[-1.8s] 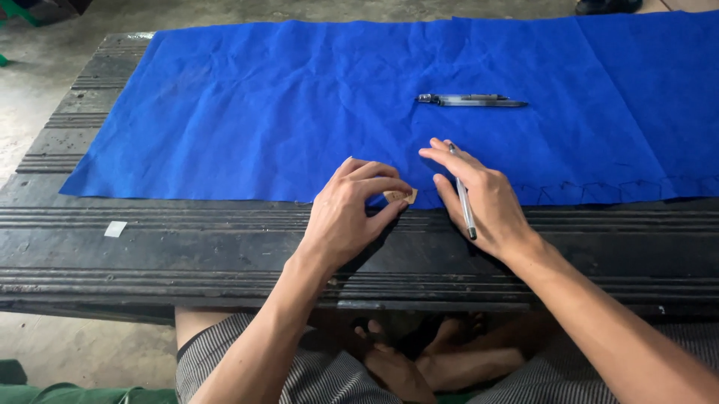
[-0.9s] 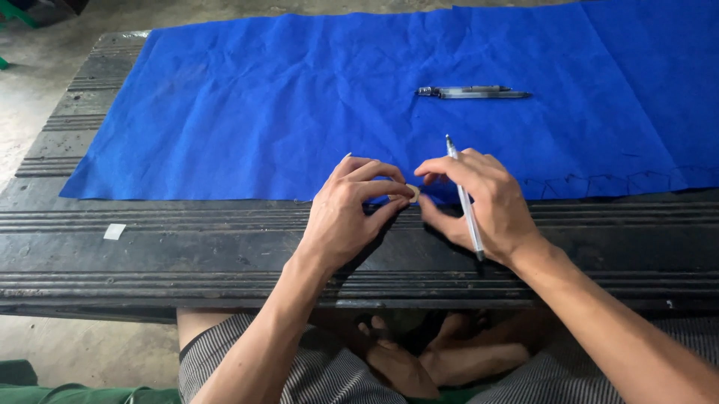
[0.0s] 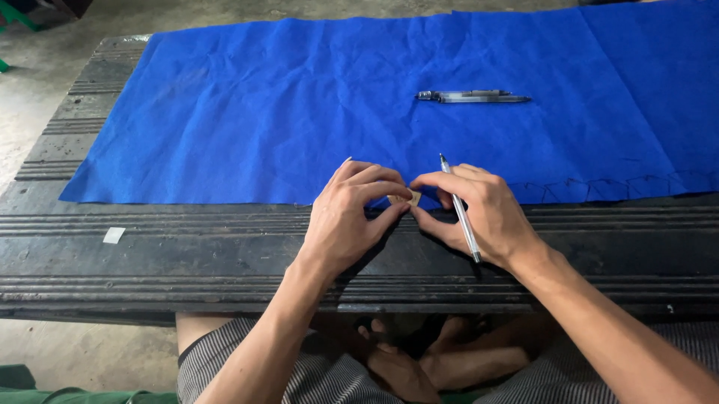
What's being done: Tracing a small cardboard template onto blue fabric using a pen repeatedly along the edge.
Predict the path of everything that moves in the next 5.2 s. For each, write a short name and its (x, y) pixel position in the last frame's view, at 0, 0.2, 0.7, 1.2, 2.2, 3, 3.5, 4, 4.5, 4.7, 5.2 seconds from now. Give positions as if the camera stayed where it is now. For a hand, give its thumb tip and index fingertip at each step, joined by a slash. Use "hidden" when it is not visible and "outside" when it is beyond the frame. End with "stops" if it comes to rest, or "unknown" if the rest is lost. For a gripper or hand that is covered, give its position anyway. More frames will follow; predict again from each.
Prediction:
clear ballpoint pen with black ends: (460, 209) (459, 208) (458, 208) (463, 205) (467, 204) (499, 163) (505, 166) (513, 174) (507, 186) (512, 183) (499, 189)
right hand: (410, 211)/(414, 184) (412, 209)/(413, 185) (409, 210)/(412, 186) (412, 213)/(419, 188) (414, 211)/(427, 192) (458, 158)/(476, 127) (469, 149)/(475, 127) (481, 141)/(470, 167) (459, 172)/(459, 166) (468, 166)/(465, 164) (455, 158)/(440, 153)

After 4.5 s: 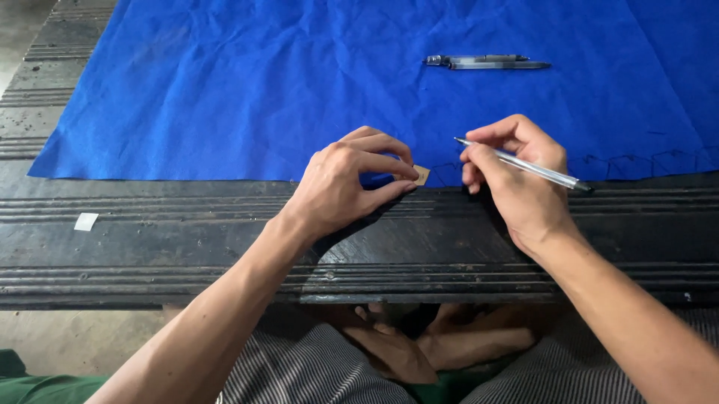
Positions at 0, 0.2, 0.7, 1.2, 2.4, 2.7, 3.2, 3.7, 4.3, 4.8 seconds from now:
clear ballpoint pen with black ends: (524, 165) (530, 162) (517, 169) (474, 189) (528, 153) (517, 169) (507, 175) (505, 178) (504, 183) (502, 184)
left hand: (416, 181)/(413, 181) (418, 180)/(415, 181) (417, 180)/(418, 180) (404, 162)/(413, 168) (418, 178)/(411, 180) stops
right hand: (470, 149)/(471, 143) (479, 142)/(477, 141) (469, 134)/(450, 127) (422, 180)/(425, 168) (480, 138)/(481, 133) (460, 171)/(460, 173) (444, 182)/(452, 186) (448, 174)/(458, 184) stops

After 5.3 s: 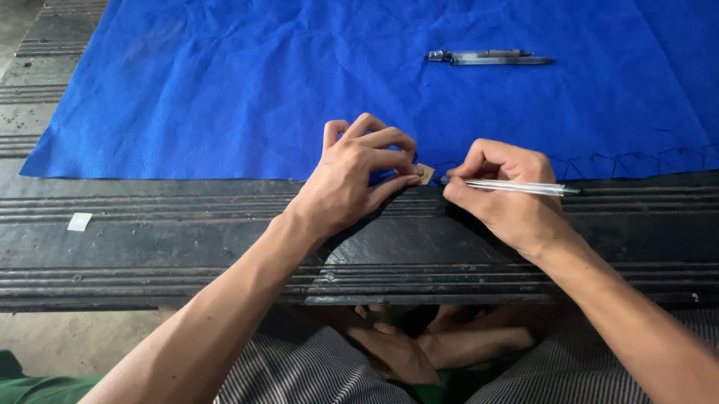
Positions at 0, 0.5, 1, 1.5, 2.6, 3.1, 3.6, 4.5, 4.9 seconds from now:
clear ballpoint pen with black ends: (508, 186) (505, 162) (510, 154) (509, 154) (514, 123) (489, 130) (491, 132) (502, 134) (504, 136)
right hand: (449, 185)/(460, 188) (442, 180)/(442, 177) (448, 170)/(448, 170) (450, 170)/(448, 169) (450, 147)/(452, 140) (434, 154)/(434, 150) (434, 156)/(436, 153) (440, 149)/(446, 158) (442, 148)/(449, 159)

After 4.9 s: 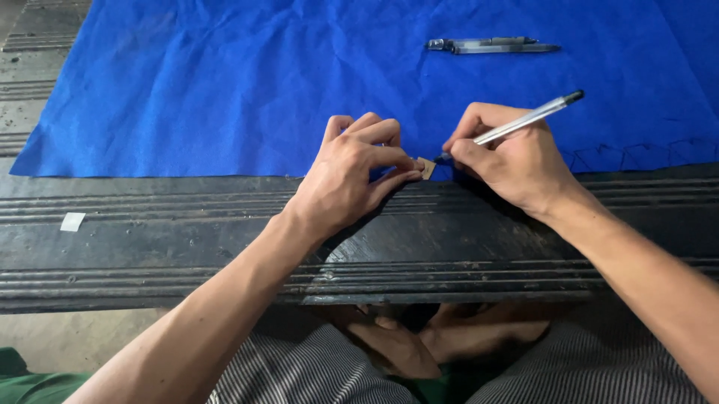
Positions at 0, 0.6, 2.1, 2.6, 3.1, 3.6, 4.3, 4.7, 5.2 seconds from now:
clear ballpoint pen with black ends: (509, 127) (508, 120) (484, 161) (505, 128) (458, 104) (453, 102) (457, 104) (455, 106) (469, 101)
left hand: (422, 173)/(413, 176) (424, 173)/(413, 177) (424, 169)/(401, 162) (421, 172)/(391, 154) (424, 172)/(391, 168) stops
right hand: (443, 140)/(451, 152) (446, 141)/(452, 150) (429, 166)/(429, 156) (449, 111)/(424, 106) (415, 141)/(411, 138) (412, 138)/(411, 139) (411, 142)/(412, 139) (407, 144)/(408, 138) (423, 134)/(423, 136)

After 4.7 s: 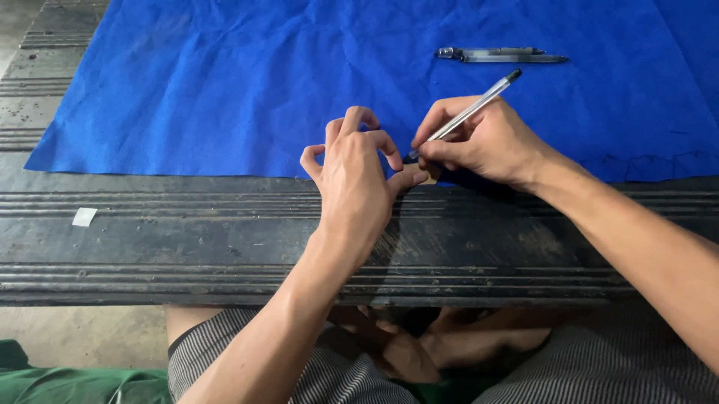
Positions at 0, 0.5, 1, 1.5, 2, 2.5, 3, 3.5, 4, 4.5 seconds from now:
clear ballpoint pen with black ends: (464, 116) (478, 111) (479, 111) (473, 102) (475, 106) (475, 106) (474, 105) (475, 103) (437, 91) (442, 87)
right hand: (415, 151)/(417, 146) (431, 141)/(431, 144) (431, 144)/(433, 142) (428, 144)/(430, 145) (431, 145)/(433, 147) (429, 143)/(433, 145) (428, 145)/(432, 147) (429, 139)/(435, 139) (420, 138)/(423, 148) (423, 139)/(427, 139)

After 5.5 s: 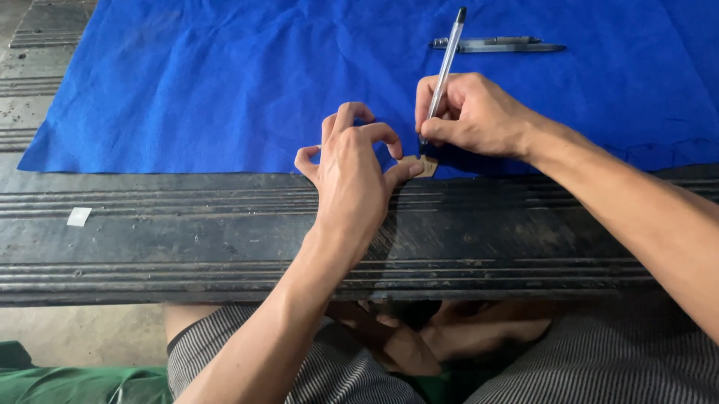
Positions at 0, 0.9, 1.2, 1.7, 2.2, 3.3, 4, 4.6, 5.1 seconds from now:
clear ballpoint pen with black ends: (443, 79) (468, 87) (464, 84) (471, 87) (485, 92) (488, 97) (492, 94) (494, 91) (525, 107)
right hand: (420, 130)/(423, 132) (426, 129)/(433, 131) (422, 128)/(434, 132) (432, 130)/(441, 135) (438, 135)/(445, 140) (435, 135)/(443, 138) (441, 136)/(451, 140) (443, 131)/(454, 135) (468, 102)/(447, 89)

